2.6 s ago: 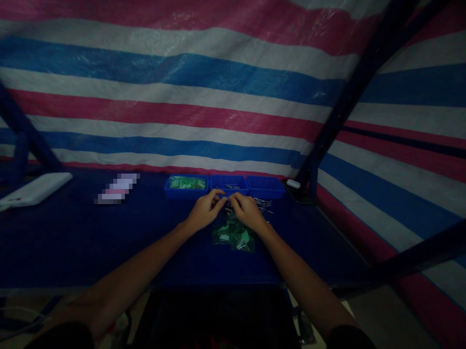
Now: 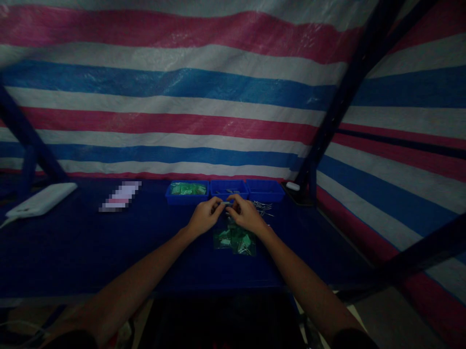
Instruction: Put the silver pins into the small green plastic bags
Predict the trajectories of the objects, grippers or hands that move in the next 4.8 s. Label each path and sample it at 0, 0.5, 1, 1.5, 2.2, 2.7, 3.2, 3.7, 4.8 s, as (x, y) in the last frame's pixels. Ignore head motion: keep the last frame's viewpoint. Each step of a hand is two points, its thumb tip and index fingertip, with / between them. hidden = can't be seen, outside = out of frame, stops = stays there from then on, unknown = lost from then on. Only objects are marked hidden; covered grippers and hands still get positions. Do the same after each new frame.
right hand: (228, 209)/(226, 201) (228, 204)/(227, 209) (227, 208)/(226, 205) (228, 206)/(227, 205) (230, 203)/(230, 210) (226, 210)/(226, 197) (228, 205)/(228, 211) (226, 211)/(226, 202) (227, 205)/(226, 206)

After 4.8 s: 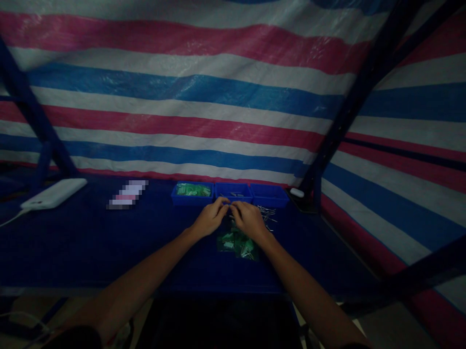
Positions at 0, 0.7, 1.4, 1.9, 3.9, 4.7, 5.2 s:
short silver cylindrical pin: (229, 205) (230, 206) (230, 206) (231, 214) (231, 217) stops
left hand: (228, 206)/(230, 204) (228, 209)/(228, 207) (230, 210)/(230, 208) (231, 215)/(232, 216) (230, 218)/(231, 219) (231, 223)/(234, 220) (229, 219)/(230, 227)
right hand: (232, 208)/(231, 208) (232, 208)/(231, 206) (235, 207)/(236, 212) (288, 189)/(293, 184) (303, 181)/(297, 188) (238, 217)/(235, 220) (238, 219)/(233, 217)

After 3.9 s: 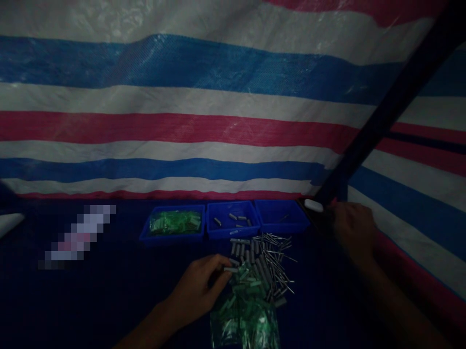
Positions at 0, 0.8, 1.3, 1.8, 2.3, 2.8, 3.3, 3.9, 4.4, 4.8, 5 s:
short silver cylindrical pin: (230, 269) (236, 277) (231, 279) (230, 274) (232, 278) (225, 281) (225, 274) (229, 278) (229, 281) (231, 278) (231, 276)
left hand: (228, 273)/(231, 271) (231, 287)/(235, 277) (227, 280)/(229, 291) (223, 276)/(236, 265) (223, 279)/(231, 276) (220, 281)/(225, 282) (221, 269)/(222, 282) (227, 284)/(229, 284) (225, 273)/(221, 292) (228, 286)/(228, 281) (227, 281)/(228, 282)
right hand: (335, 205)/(323, 209) (242, 280)/(237, 282) (242, 284)/(234, 278) (247, 273)/(239, 265) (242, 246)/(235, 240) (249, 239)/(241, 230) (232, 273)/(228, 259) (235, 280)/(233, 285) (235, 289)/(227, 285) (240, 276)/(233, 280) (237, 282)/(231, 276)

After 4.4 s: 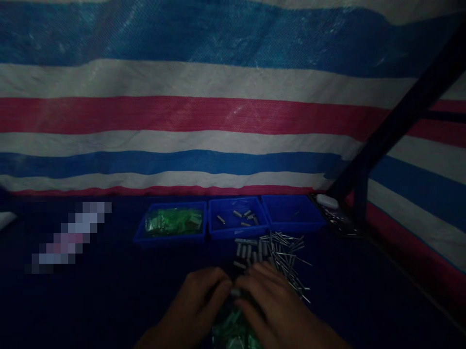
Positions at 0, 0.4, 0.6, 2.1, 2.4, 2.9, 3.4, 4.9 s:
short silver cylindrical pin: (235, 291) (238, 286) (237, 284) (241, 289) (240, 290) (239, 291) (241, 306) (238, 290)
left hand: (230, 281)/(226, 303) (233, 297)/(234, 290) (232, 291)/(234, 290) (233, 298)/(238, 289) (230, 296)/(236, 289) (233, 295)/(232, 300) (233, 304)/(230, 316) (232, 290)/(231, 304)
right hand: (242, 300)/(232, 295) (248, 286)/(240, 289) (244, 292)/(238, 285) (249, 294)/(242, 290) (248, 293)/(244, 295) (248, 298)/(240, 295) (246, 307)/(241, 308) (246, 296)/(241, 294)

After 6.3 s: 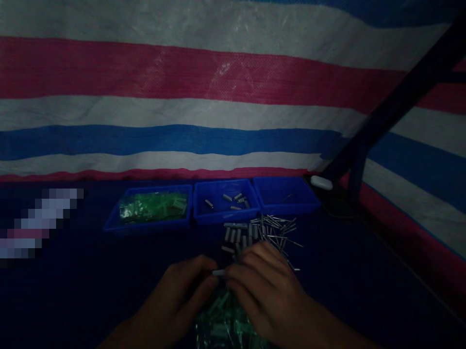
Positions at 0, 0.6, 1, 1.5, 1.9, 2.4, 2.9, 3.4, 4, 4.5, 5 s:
short silver cylindrical pin: (220, 273) (224, 274) (226, 272) (225, 273) (227, 274) (222, 267) (222, 274) (217, 267) (217, 261) (211, 266) (218, 266)
left hand: (216, 278)/(218, 287) (218, 276)/(220, 286) (214, 272)/(224, 265) (217, 275)/(223, 280) (216, 273)/(212, 291) (215, 275)/(217, 271) (216, 280)/(219, 270) (211, 270)/(212, 278) (219, 280)/(222, 259) (211, 275)/(210, 278) (212, 281)/(216, 263)
right hand: (233, 283)/(225, 277) (231, 279)/(224, 274) (233, 272)/(228, 275) (230, 280)/(226, 276) (230, 278)/(226, 278) (226, 284)/(225, 270) (231, 279)/(230, 281) (222, 277)/(213, 264) (227, 266)/(231, 269) (223, 274)/(218, 261) (219, 281)/(219, 251)

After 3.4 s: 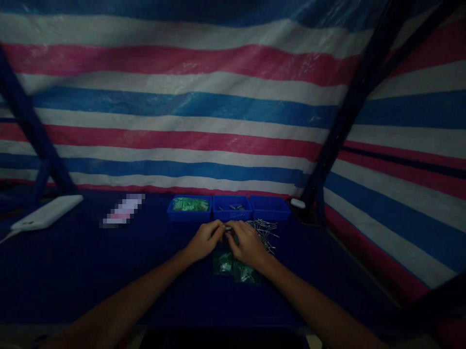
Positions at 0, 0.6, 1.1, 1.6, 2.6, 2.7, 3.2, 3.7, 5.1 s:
short silver cylindrical pin: (227, 228) (227, 226) (224, 227) (228, 227) (235, 208) (234, 208) (229, 206) (236, 211) (231, 206)
left hand: (225, 225)/(224, 236) (228, 232)/(229, 227) (225, 227)/(223, 236) (225, 230)/(227, 228) (234, 211)/(235, 206) (234, 210)/(234, 206) (225, 201)/(225, 213) (236, 213)/(235, 219) (228, 206)/(227, 220)
right hand: (230, 233)/(225, 227) (232, 226)/(234, 234) (230, 231)/(227, 228) (228, 233)/(228, 221) (239, 202)/(238, 216) (240, 201)/(237, 215) (231, 209)/(229, 205) (238, 203)/(238, 215) (235, 205)/(234, 210)

